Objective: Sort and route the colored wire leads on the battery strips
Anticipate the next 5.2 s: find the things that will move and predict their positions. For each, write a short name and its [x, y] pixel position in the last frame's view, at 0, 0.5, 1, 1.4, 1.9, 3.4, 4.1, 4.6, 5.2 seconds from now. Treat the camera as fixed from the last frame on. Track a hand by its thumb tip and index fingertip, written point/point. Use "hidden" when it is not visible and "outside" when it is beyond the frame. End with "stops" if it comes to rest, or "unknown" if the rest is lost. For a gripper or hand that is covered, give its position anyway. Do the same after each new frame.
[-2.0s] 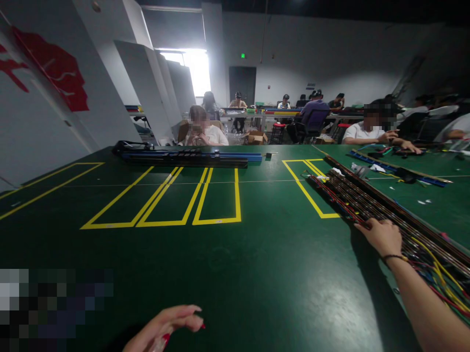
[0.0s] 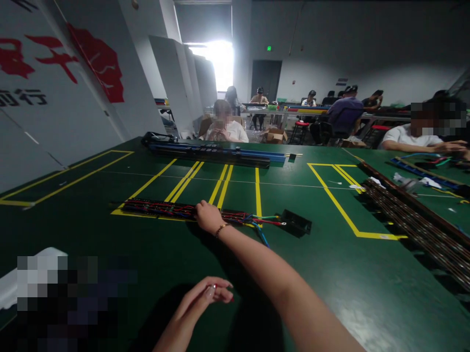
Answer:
left hand: [211, 286]/[223, 284] [242, 253]/[250, 255] [256, 226]/[263, 229] [259, 229]/[262, 231] [258, 232]/[258, 239] [258, 236]/[259, 235] [255, 239]/[250, 250] [256, 235]/[254, 248] [260, 240]/[261, 245]
right hand: [195, 216]/[198, 211] [251, 209]/[252, 204] [259, 222]/[263, 224] [259, 238]/[260, 232] [262, 222]/[259, 223] [230, 224]/[232, 222] [286, 255]/[276, 247] [246, 229]/[244, 214] [271, 233]/[262, 220]

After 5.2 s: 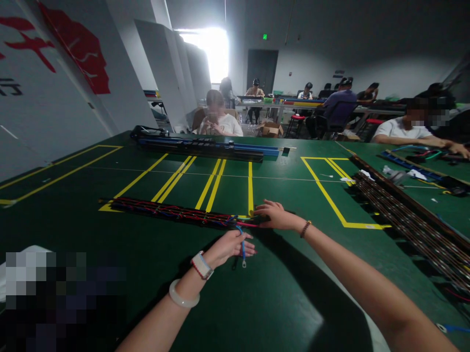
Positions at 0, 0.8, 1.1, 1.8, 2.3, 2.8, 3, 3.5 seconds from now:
left hand: [250, 233]/[251, 238] [254, 230]/[256, 231] [249, 227]/[251, 233] [250, 227]/[252, 235] [243, 233]/[247, 236] [245, 236]/[246, 232] [247, 233]/[249, 234] [243, 238]/[238, 245]
right hand: [261, 226]/[253, 214] [252, 236]/[252, 224] [255, 220]/[249, 220] [253, 216]/[249, 214] [247, 222]/[249, 224] [218, 221]/[224, 219] [248, 215]/[244, 210] [262, 227]/[254, 218]

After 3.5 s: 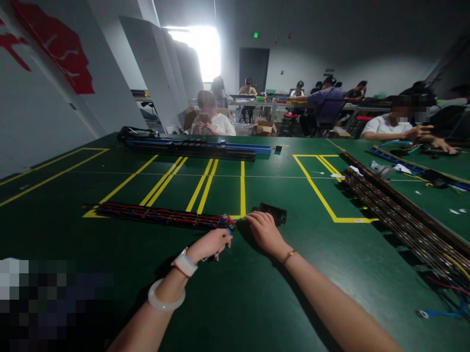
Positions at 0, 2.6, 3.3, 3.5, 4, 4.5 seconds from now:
left hand: [234, 238]/[230, 245] [230, 260]/[231, 250] [246, 229]/[248, 229] [244, 229]/[246, 230] [243, 231]/[244, 235] [240, 231]/[244, 240]
right hand: [253, 226]/[245, 218] [240, 230]/[243, 218] [244, 229]/[246, 229] [244, 235]/[247, 232] [249, 229]/[245, 227] [240, 215]/[238, 218]

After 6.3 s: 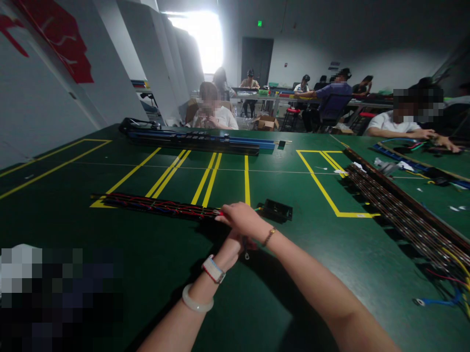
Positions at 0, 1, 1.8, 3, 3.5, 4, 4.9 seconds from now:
left hand: [247, 225]/[251, 226] [244, 226]/[236, 239] [245, 226]/[247, 233] [249, 226]/[254, 231] [247, 227]/[250, 232] stops
right hand: [216, 219]/[224, 217] [262, 221]/[257, 218] [261, 226]/[251, 209] [258, 233]/[247, 225] [249, 212]/[245, 214] [250, 214]/[245, 213] [224, 204]/[227, 205]

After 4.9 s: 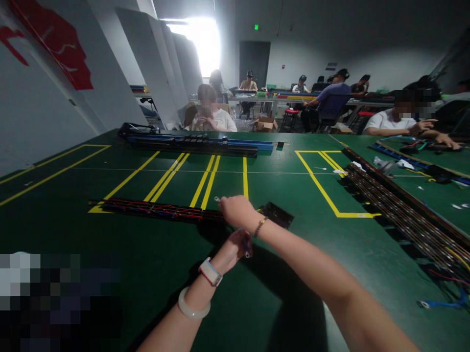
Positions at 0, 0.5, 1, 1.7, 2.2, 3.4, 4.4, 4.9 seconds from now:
left hand: [248, 229]/[248, 237] [247, 230]/[247, 230] [239, 233]/[234, 244] [246, 236]/[239, 243] [248, 234]/[241, 241] [250, 226]/[250, 226] [243, 229]/[243, 233] [240, 231]/[244, 237]
right hand: [221, 207]/[225, 208] [244, 212]/[245, 207] [252, 229]/[248, 224] [247, 203]/[241, 198] [259, 230]/[243, 215] [244, 246]/[248, 227] [250, 217]/[242, 214] [249, 233]/[238, 230]

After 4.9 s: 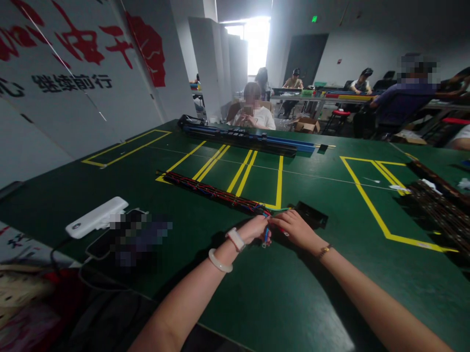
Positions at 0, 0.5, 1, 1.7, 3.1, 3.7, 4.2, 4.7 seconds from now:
black battery strip with red wiring, colored leads and end box: [217, 194] [218, 192] [218, 192] [218, 191] [237, 174] [257, 166] stops
left hand: [270, 222]/[274, 228] [271, 225]/[270, 230] [272, 223]/[272, 229] [268, 223]/[258, 225] [251, 209]/[251, 208] stops
right hand: [279, 226]/[268, 221] [267, 202]/[270, 206] [262, 206]/[266, 204] [292, 231]/[287, 226] [274, 182]/[281, 179] [294, 186]/[297, 180] outside outside

